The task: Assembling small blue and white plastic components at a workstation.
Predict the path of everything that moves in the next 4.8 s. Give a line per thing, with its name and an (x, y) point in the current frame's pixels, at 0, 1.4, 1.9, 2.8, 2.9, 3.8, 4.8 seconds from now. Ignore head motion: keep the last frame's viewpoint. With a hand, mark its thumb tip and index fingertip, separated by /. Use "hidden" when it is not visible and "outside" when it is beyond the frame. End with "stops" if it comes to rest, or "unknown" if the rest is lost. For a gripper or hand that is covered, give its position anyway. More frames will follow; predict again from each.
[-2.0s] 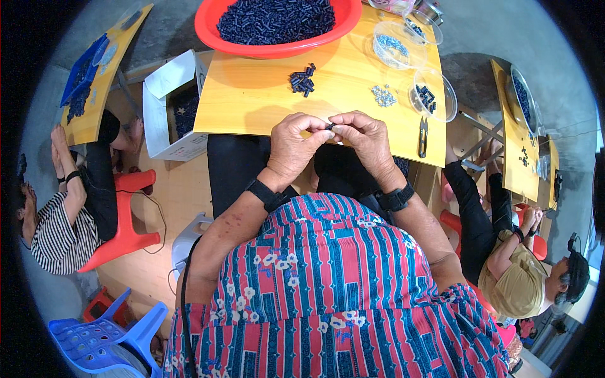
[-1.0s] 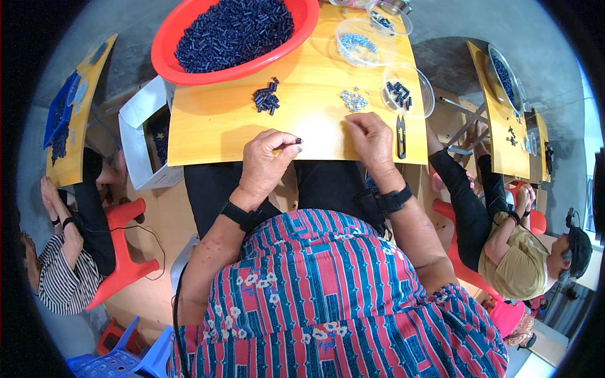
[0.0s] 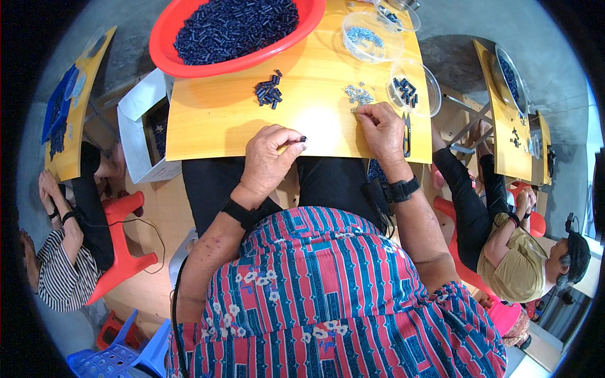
small whitish plastic insert: (354, 111) (310, 138) (310, 141) (310, 147) (311, 148) hidden hidden
left hand: (300, 147)/(298, 141) (306, 152)/(300, 150) (305, 154)/(301, 152) (305, 155)/(301, 154) (305, 155)/(301, 154) (301, 152)/(299, 149) (295, 150)/(294, 153)
right hand: (361, 118)/(360, 114) (320, 137)/(318, 131) (316, 143)/(314, 137) (319, 145)/(311, 139) (319, 146)/(311, 141) (309, 149)/(296, 145) (305, 147)/(299, 141)

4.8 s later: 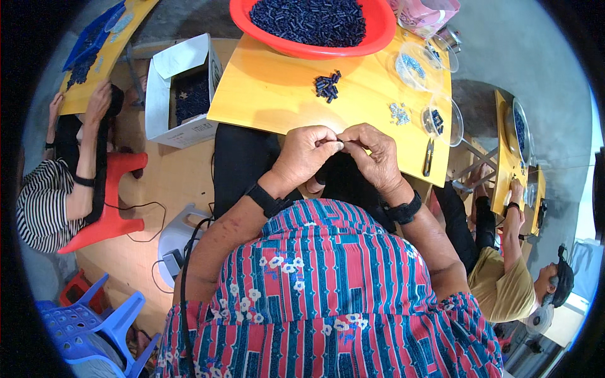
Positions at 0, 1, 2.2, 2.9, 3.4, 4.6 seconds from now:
dark blue plastic tube: (339, 141) (332, 141) (330, 136) (325, 127) (330, 124) (338, 136)
dark blue plastic tube: hidden hidden (318, 100) (337, 111) (334, 125) (343, 131)
left hand: (336, 145)/(333, 148) (331, 146)/(326, 144) (327, 141)/(324, 138) (324, 132)/(322, 132) (328, 128)/(329, 128) (335, 144)/(331, 140)
right hand: (347, 144)/(344, 137) (340, 110)/(336, 106) (324, 103)/(322, 96) (343, 116)/(344, 109) (336, 131)/(337, 126) (348, 130)/(344, 129)

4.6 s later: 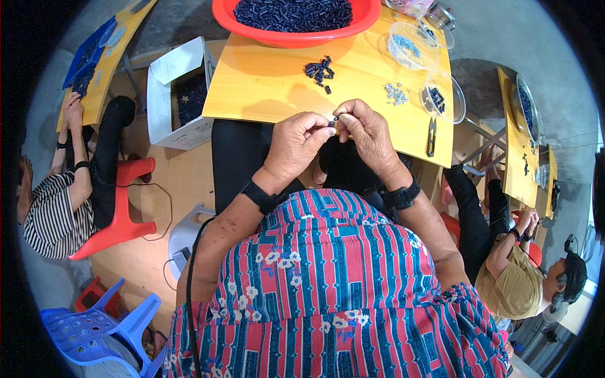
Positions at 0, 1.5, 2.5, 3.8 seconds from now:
right hand: (341, 116)/(337, 116) (337, 128)/(332, 126) (340, 124)/(336, 124) (340, 131)/(335, 123)

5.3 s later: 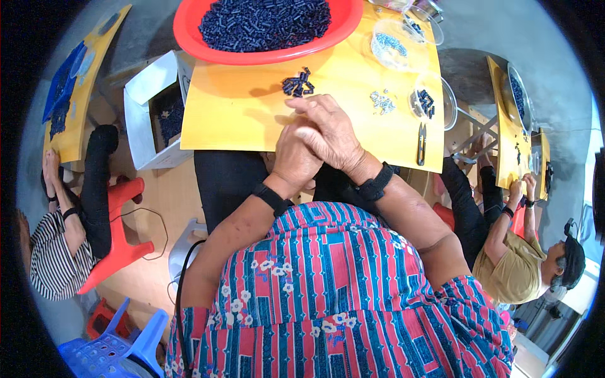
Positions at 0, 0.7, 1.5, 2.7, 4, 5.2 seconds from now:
dark blue plastic tube: hidden (365, 95) (365, 95) (365, 95) (365, 95) (347, 104)
left hand: (330, 139)/(324, 127) (330, 157)/(330, 144) (324, 139)/(321, 125) (330, 142)/(325, 139) (318, 148)/(323, 141) (318, 149)/(323, 143)
right hand: (297, 127)/(293, 101) (296, 168)/(291, 120) (285, 137)/(285, 117) (346, 102)/(332, 94) (391, 90)/(391, 81) (345, 101)/(345, 95)

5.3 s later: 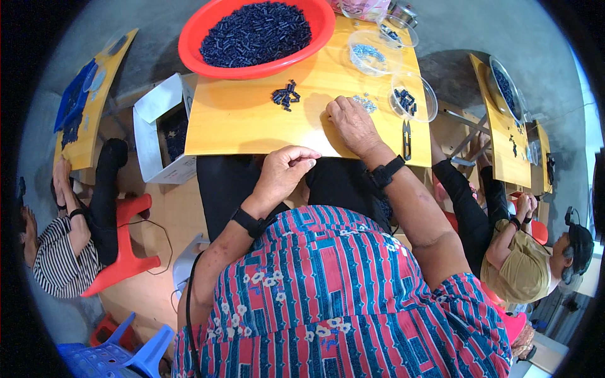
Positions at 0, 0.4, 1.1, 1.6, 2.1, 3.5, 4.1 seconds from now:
dark blue plastic tube: (330, 116) (315, 129) (306, 147) (301, 149) (301, 146) (295, 143) (293, 143)
left hand: (310, 161)/(317, 156) (304, 153)/(308, 142) (305, 147)/(308, 140) (299, 145)/(304, 140) (306, 150)/(306, 138) (301, 151)/(302, 147) (298, 153)/(297, 149)
right hand: (333, 117)/(332, 112) (322, 133)/(320, 125) (310, 149)/(309, 133) (310, 148)/(309, 143) (310, 149)/(308, 142) (307, 123)/(307, 118) (346, 124)/(349, 121)

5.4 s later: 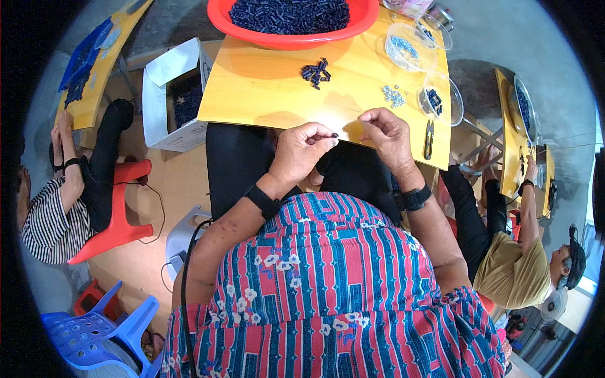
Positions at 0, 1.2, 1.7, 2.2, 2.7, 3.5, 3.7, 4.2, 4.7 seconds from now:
small whitish plastic insert: (359, 118) (337, 131) (335, 132) hidden hidden hidden hidden hidden hidden
right hand: (361, 127)/(360, 120) (343, 131)/(335, 128) (340, 130)/(333, 130) (337, 133)/(332, 134) (337, 135)/(331, 136) (337, 135)/(331, 137) (335, 137)/(330, 133) (337, 136)/(334, 131) (331, 137)/(327, 132)

